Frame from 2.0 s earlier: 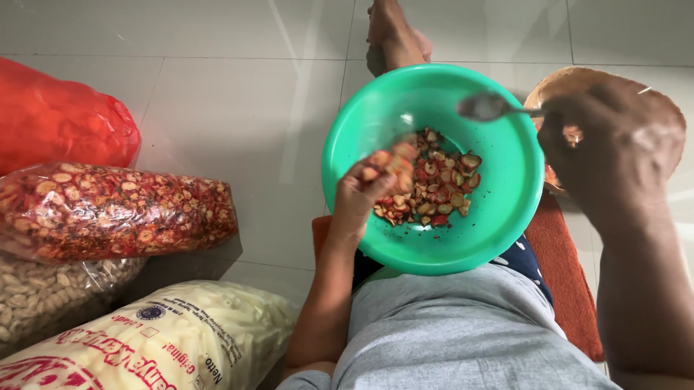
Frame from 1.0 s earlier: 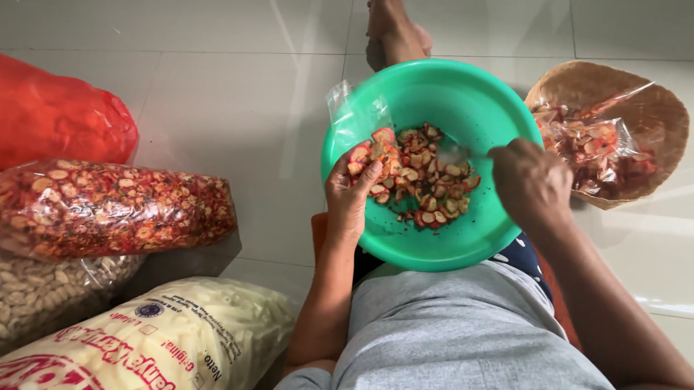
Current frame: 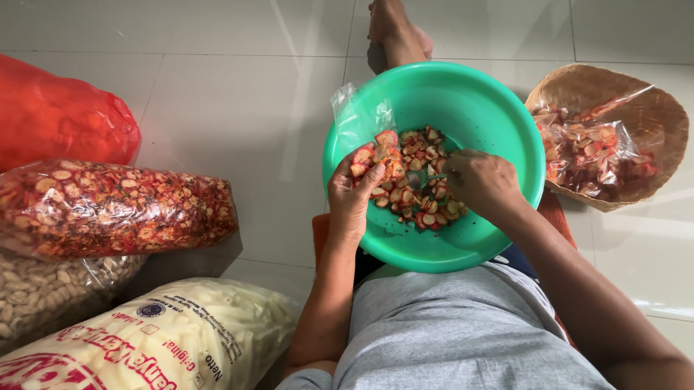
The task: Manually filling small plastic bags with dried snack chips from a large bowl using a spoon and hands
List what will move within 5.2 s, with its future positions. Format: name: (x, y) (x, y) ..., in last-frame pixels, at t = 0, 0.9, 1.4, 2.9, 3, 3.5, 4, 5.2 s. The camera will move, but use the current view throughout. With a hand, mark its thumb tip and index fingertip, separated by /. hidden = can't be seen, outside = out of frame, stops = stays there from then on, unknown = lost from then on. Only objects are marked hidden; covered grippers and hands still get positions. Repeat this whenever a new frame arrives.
metal spoon: (436, 177) (513, 123) (488, 125) (445, 150) (457, 134) (420, 145) (474, 164) (517, 108)
small clear plastic bag of chips: (370, 141) (420, 167) (427, 168) (369, 140) (372, 140) (364, 140) (375, 138) (412, 153)
left hand: (385, 167)/(371, 146) (412, 198)/(410, 166) (415, 205)/(419, 178) (381, 170)/(371, 146) (382, 170)/(374, 149) (375, 166)/(365, 144) (383, 168)/(374, 149) (412, 189)/(410, 165)
right hand: (453, 174)/(454, 174) (579, 122)/(569, 106) (542, 123)/(536, 114) (490, 149)/(484, 146) (491, 132)/(489, 130) (443, 151)/(433, 147) (511, 153)/(505, 152) (587, 97)/(568, 93)

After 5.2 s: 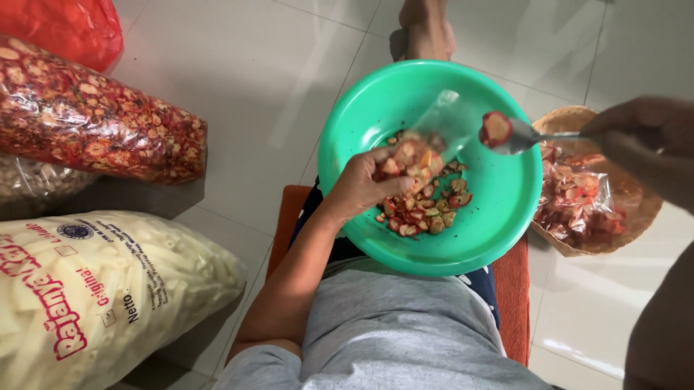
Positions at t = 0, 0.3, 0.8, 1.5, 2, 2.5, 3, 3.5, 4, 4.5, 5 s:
metal spoon: (537, 136) (511, 119) (528, 94) (433, 171) (483, 158) (482, 186) (461, 196) (466, 191) (533, 136) (494, 115) (458, 121)
small clear plastic bag of chips: (421, 149) (428, 155) (406, 148) (398, 120) (414, 120) (406, 120) (412, 127) (413, 128) (428, 151) (427, 147) (423, 145)
left hand: (410, 186)/(414, 161) (408, 193)/(414, 162) (397, 174)/(397, 159) (401, 157)/(392, 132) (404, 160)/(404, 133) (399, 159)/(399, 132) (404, 164)/(405, 142) (403, 166)/(403, 142) (411, 187)/(417, 154) (409, 190)/(414, 154) (404, 188)/(409, 154)
right hand: (610, 145)/(592, 136) (580, 125)/(568, 104) (596, 114)/(589, 100) (466, 172)/(474, 174) (522, 164)/(522, 168) (516, 182)/(514, 181) (488, 186)/(487, 187) (502, 195)/(495, 184) (589, 141)/(577, 140) (558, 110)/(542, 100) (520, 110)/(507, 99)

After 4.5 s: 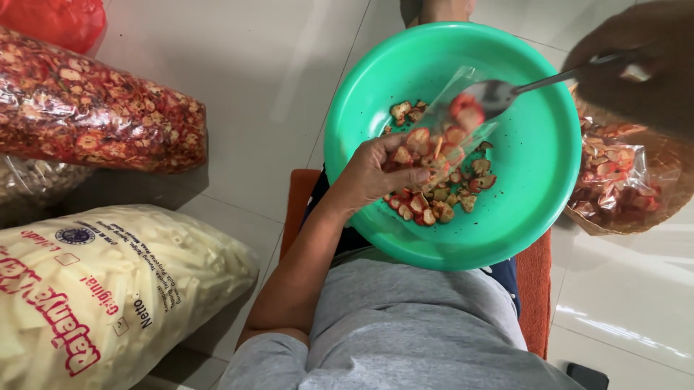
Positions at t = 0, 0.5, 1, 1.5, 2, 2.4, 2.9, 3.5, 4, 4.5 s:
metal spoon: (516, 91) (478, 100) (549, 76) (430, 114) (454, 211) (515, 133) (421, 197) (436, 136) (435, 137) (428, 159)
small clear plastic bag of chips: (442, 130) (438, 129) (391, 101) (392, 95) (390, 97) (393, 102) (391, 98) (386, 96) stops
left hand: (424, 178)/(428, 138) (418, 177)/(423, 139) (394, 139)/(391, 115) (398, 136)/(388, 110) (392, 140)/(392, 109) (396, 142)/(395, 113) (401, 141)/(391, 112) (399, 136)/(386, 107) stops
right hand: (591, 83)/(573, 72) (549, 86)/(534, 73) (635, 95)/(607, 94) (448, 112)/(441, 111) (500, 209)/(483, 198) (559, 138)/(558, 145) (454, 199)/(458, 208) (464, 133)/(462, 141) (461, 134)/(456, 138) (458, 155)/(457, 147)

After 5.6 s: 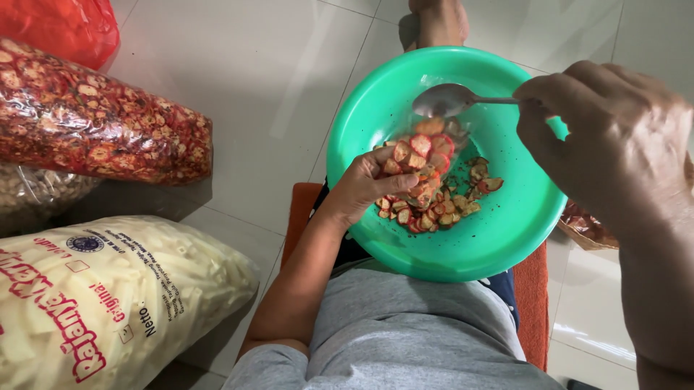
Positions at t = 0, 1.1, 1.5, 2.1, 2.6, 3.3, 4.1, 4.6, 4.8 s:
metal spoon: (468, 100) (475, 170) (476, 188) (509, 139) (444, 176) (484, 141) (502, 134) (494, 93) (506, 82)
small clear plastic bag of chips: (425, 146) (390, 119) (393, 121) (394, 120) (390, 120) (394, 123) (403, 137) (421, 152) (421, 144)
left hand: (411, 184)/(418, 160) (398, 149)/(386, 127) (394, 153)/(391, 129) (395, 153)/(392, 133) (390, 151)/(387, 132) (393, 156)/(391, 136) (401, 164)/(398, 152) (411, 182)/(416, 155) (407, 181)/(412, 154)
right hand: (538, 93)/(531, 99) (425, 154)/(417, 150) (537, 199)/(511, 182) (555, 146)/(549, 143) (484, 176)/(478, 177) (520, 146)/(520, 147) (568, 146)/(555, 134) (565, 103)/(556, 100) (581, 104)/(575, 94)

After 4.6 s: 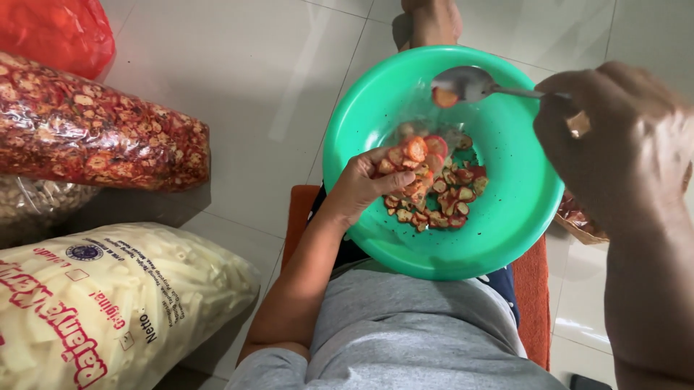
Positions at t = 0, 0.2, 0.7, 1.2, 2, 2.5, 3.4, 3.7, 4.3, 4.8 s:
metal spoon: (490, 88) (501, 77) (502, 138) (479, 159) (511, 88) (509, 97) (455, 220) (477, 167) (479, 156) (455, 169)
small clear plastic bag of chips: (419, 149) (418, 141) (385, 123) (390, 124) (419, 145) (399, 142) (385, 126) (385, 125) (388, 122) (392, 120)
left hand: (409, 180)/(414, 152) (406, 178)/(410, 151) (388, 155)/(384, 130) (392, 157)/(380, 121) (410, 174)/(409, 149) (395, 157)/(395, 135) (386, 148)/(380, 125) (385, 147)/(381, 124) (389, 144)/(385, 118) (391, 144)/(389, 120)
right hand: (561, 97)/(553, 93) (577, 96)/(571, 86) (536, 144)/(538, 152) (514, 164)/(517, 160) (585, 106)/(574, 89) (567, 119)/(560, 108) (507, 227)/(486, 214) (522, 175)/(513, 166) (520, 161)/(520, 161) (488, 174)/(485, 168)

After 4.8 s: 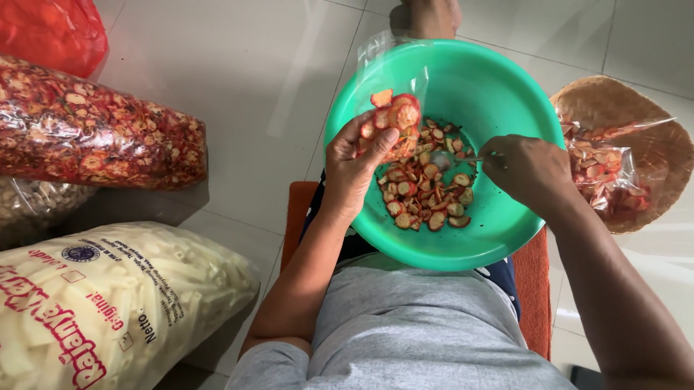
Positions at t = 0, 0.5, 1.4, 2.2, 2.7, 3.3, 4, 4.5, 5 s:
metal spoon: (458, 160) (445, 162) (531, 92) (433, 189) (479, 116) (498, 200) (483, 165) (469, 173) (459, 172)
small clear plastic bag of chips: (393, 112) (389, 111) (440, 148) (393, 115) (393, 119) (396, 115) (398, 117) (399, 116) (392, 119)
left hand: (393, 136)/(390, 111) (389, 136)/(385, 111) (427, 175)/(430, 153) (399, 139)/(388, 115) (397, 139)/(387, 119) (394, 139)/(391, 117) (403, 141)/(393, 120) (404, 137)/(395, 118) (397, 140)/(386, 121)
right hand: (491, 164)/(489, 158) (484, 165)/(474, 160) (614, 99)/(601, 83) (472, 196)/(469, 191) (517, 125)/(508, 122) (532, 208)/(513, 196) (509, 175)/(514, 179) (495, 179)/(500, 179) (493, 179)/(492, 176)

